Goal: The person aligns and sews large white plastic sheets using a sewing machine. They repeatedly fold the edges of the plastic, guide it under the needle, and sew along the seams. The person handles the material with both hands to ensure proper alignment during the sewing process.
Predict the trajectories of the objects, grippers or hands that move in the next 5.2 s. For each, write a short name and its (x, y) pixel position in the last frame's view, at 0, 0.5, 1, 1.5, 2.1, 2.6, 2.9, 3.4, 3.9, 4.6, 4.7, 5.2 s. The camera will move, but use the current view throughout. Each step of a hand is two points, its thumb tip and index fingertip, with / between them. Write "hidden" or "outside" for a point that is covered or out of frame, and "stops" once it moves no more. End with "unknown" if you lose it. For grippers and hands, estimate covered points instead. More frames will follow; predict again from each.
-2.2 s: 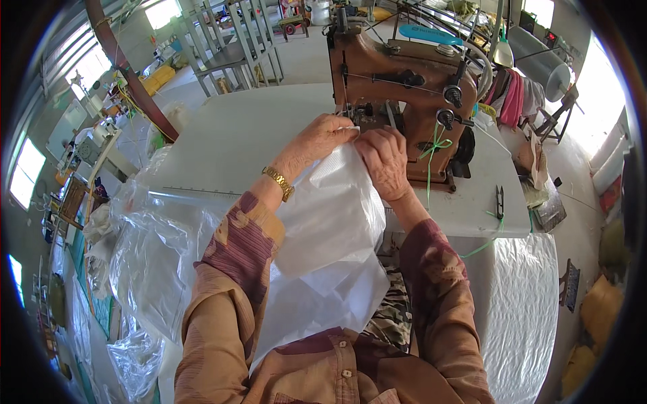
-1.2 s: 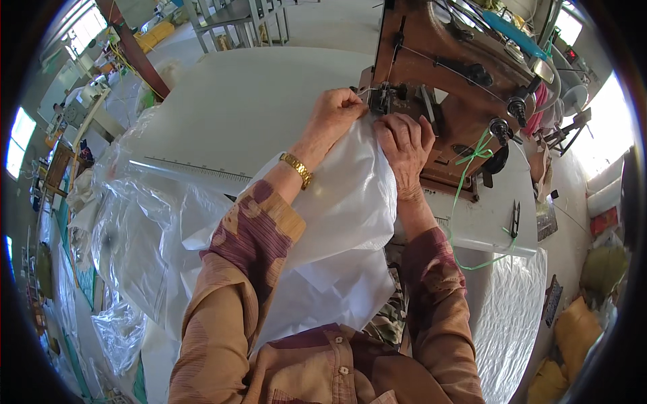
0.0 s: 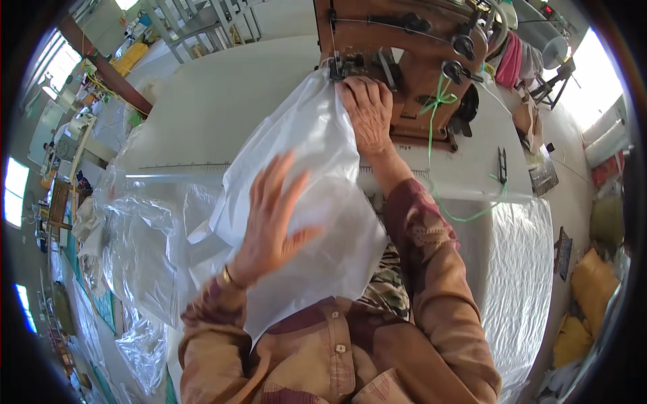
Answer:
large white plastic sheet: (308, 187) (288, 217) (264, 215) (266, 221) (283, 235) (294, 223) (294, 218) (287, 219) (280, 232) (281, 238) (280, 237) (292, 236)
left hand: (321, 223)/(302, 171) (244, 291)/(238, 289) (203, 316)/(200, 302) (297, 299)/(293, 284) (278, 306)/(278, 282) (277, 242)/(272, 239) (292, 245)/(286, 247) (280, 227)/(277, 241) (236, 192)/(237, 196) (264, 219)/(258, 224) (261, 217)/(255, 223) (277, 228)/(270, 232)
right hand: (344, 106)/(341, 83) (369, 177)/(378, 150) (346, 215)/(347, 213) (330, 224)/(322, 229) (374, 232)/(373, 214) (336, 206)/(333, 217) (311, 242)/(311, 251) (277, 257)/(272, 262) (281, 180)/(273, 195) (309, 199)/(331, 164) (313, 188)/(321, 148) (350, 209)/(347, 192)

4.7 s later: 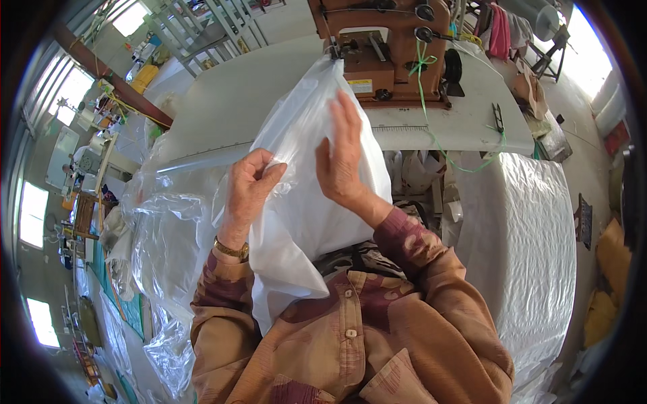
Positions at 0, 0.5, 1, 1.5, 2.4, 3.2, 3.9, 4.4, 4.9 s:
large white plastic sheet: (301, 182) (311, 181) (283, 160) (286, 162) (245, 159) (241, 192) (235, 199) (235, 191) (243, 181)
left hand: (284, 165)/(279, 171) (298, 174)/(292, 179) (319, 177)/(308, 184) (309, 180)/(302, 187) (298, 195)/(295, 194) (308, 187)/(302, 168) (311, 174)/(304, 172) (300, 178)/(300, 164) (315, 176)/(319, 167)
right hand: (326, 141)/(327, 102) (360, 157)/(354, 140) (357, 191)/(362, 194) (301, 231)/(307, 226) (281, 208)/(275, 200) (298, 187)/(296, 179) (324, 149)/(318, 137) (325, 128)/(326, 116) (334, 99)/(331, 84)

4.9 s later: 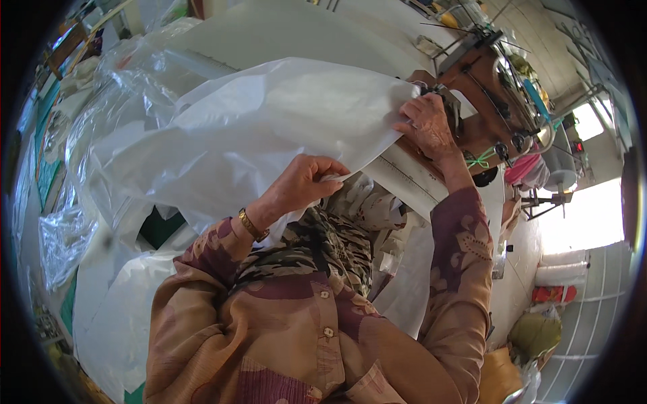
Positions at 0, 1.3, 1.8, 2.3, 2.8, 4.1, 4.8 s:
large white plastic sheet: (258, 131) (306, 109) (260, 123) (281, 131) (245, 112) (311, 138) (309, 167)
left hand: (339, 183)/(346, 176) (401, 121)/(410, 110) (315, 109)/(319, 90) (317, 96)/(321, 81) (319, 96)/(321, 86) (306, 148)/(320, 128) (352, 38)/(347, 31)
right hand: (396, 127)/(404, 113) (409, 126)/(420, 110) (406, 140)/(412, 129) (292, 176)/(295, 163) (281, 193)/(279, 189) (355, 143)/(350, 135) (314, 125)/(307, 127)

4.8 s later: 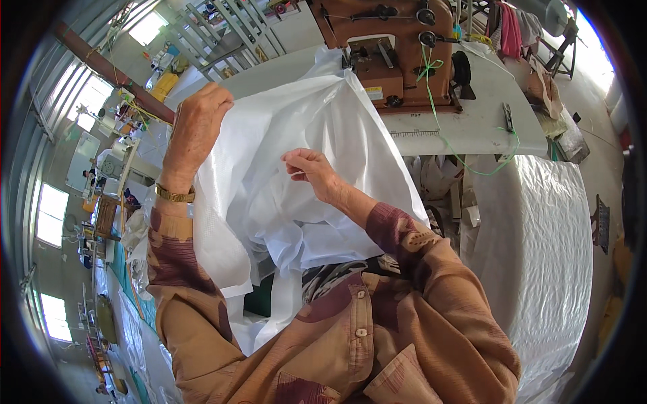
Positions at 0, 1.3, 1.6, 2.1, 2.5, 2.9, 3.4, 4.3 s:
large white plastic sheet: (293, 187) (299, 182) (301, 178) (289, 177) (269, 193) (269, 187) (275, 131) (264, 188)
left hand: (230, 101)/(225, 101) (327, 200)/(322, 201) (325, 194)/(325, 202) (326, 184)/(325, 194) (333, 191)/(326, 193) (322, 188)/(321, 194) (295, 162)/(288, 163) (328, 194)/(330, 195)
right hand: (285, 156)/(285, 160) (337, 205)/(339, 203) (325, 220)/(325, 214) (412, 184)/(418, 185) (338, 221)/(348, 218) (324, 230)/(329, 225) (271, 209)/(261, 190) (346, 185)/(345, 179)

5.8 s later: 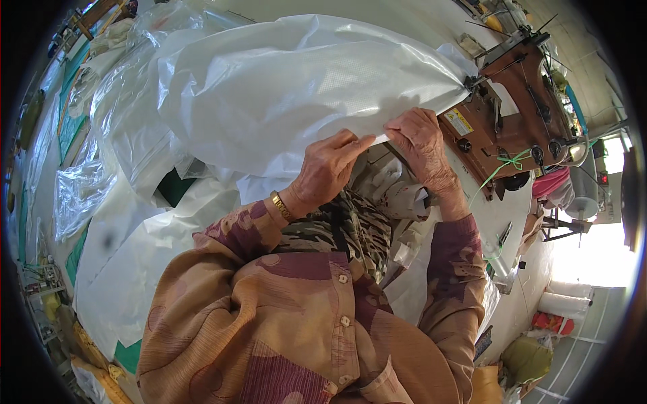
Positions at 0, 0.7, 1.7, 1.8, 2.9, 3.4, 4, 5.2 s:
large white plastic sheet: (283, 96) (304, 93) (344, 77) (336, 81) (339, 105) (349, 121) (376, 108) (386, 128)
left hand: (361, 151)/(371, 137) (372, 160)/(381, 151) (439, 112)/(446, 106) (445, 104)/(453, 96) (349, 70)/(356, 65) (360, 117)/(378, 79) (336, 108)/(347, 93) (359, 79)/(362, 64)
right hand: (389, 134)/(392, 128) (431, 112)/(438, 104) (448, 115)/(456, 98) (451, 113)/(464, 94) (356, 209)/(363, 204) (409, 168)/(408, 161) (424, 121)/(413, 113) (277, 220)/(268, 218)

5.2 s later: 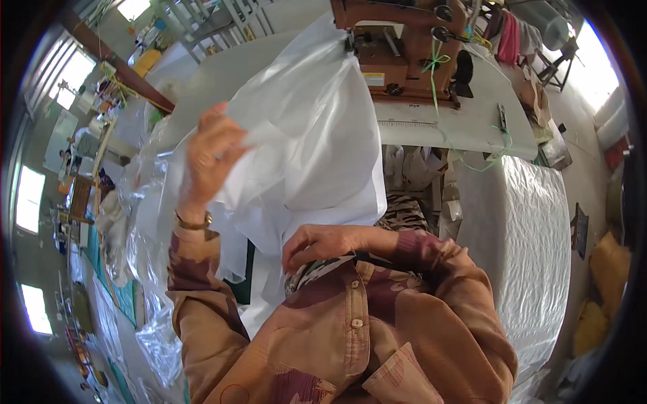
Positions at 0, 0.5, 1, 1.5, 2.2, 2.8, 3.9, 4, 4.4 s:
large white plastic sheet: (293, 146) (283, 162) (280, 171) (283, 168) (278, 165) (284, 165) (275, 168) stops
left hand: (248, 137)/(240, 128) (237, 111)/(215, 114) (264, 164)/(242, 162) (236, 142)/(225, 132) (318, 201)/(316, 197) (317, 203)/(316, 204) (341, 203)/(336, 207) (341, 203)/(336, 206) (328, 200)/(326, 205)
right hand: (288, 259)/(283, 262) (320, 150)/(314, 141) (306, 194)/(309, 195) (307, 191)/(306, 205) (322, 228)/(333, 228) (316, 230)/(322, 224) (348, 224)/(353, 222) (346, 224)/(351, 223) (329, 225)/(331, 221)

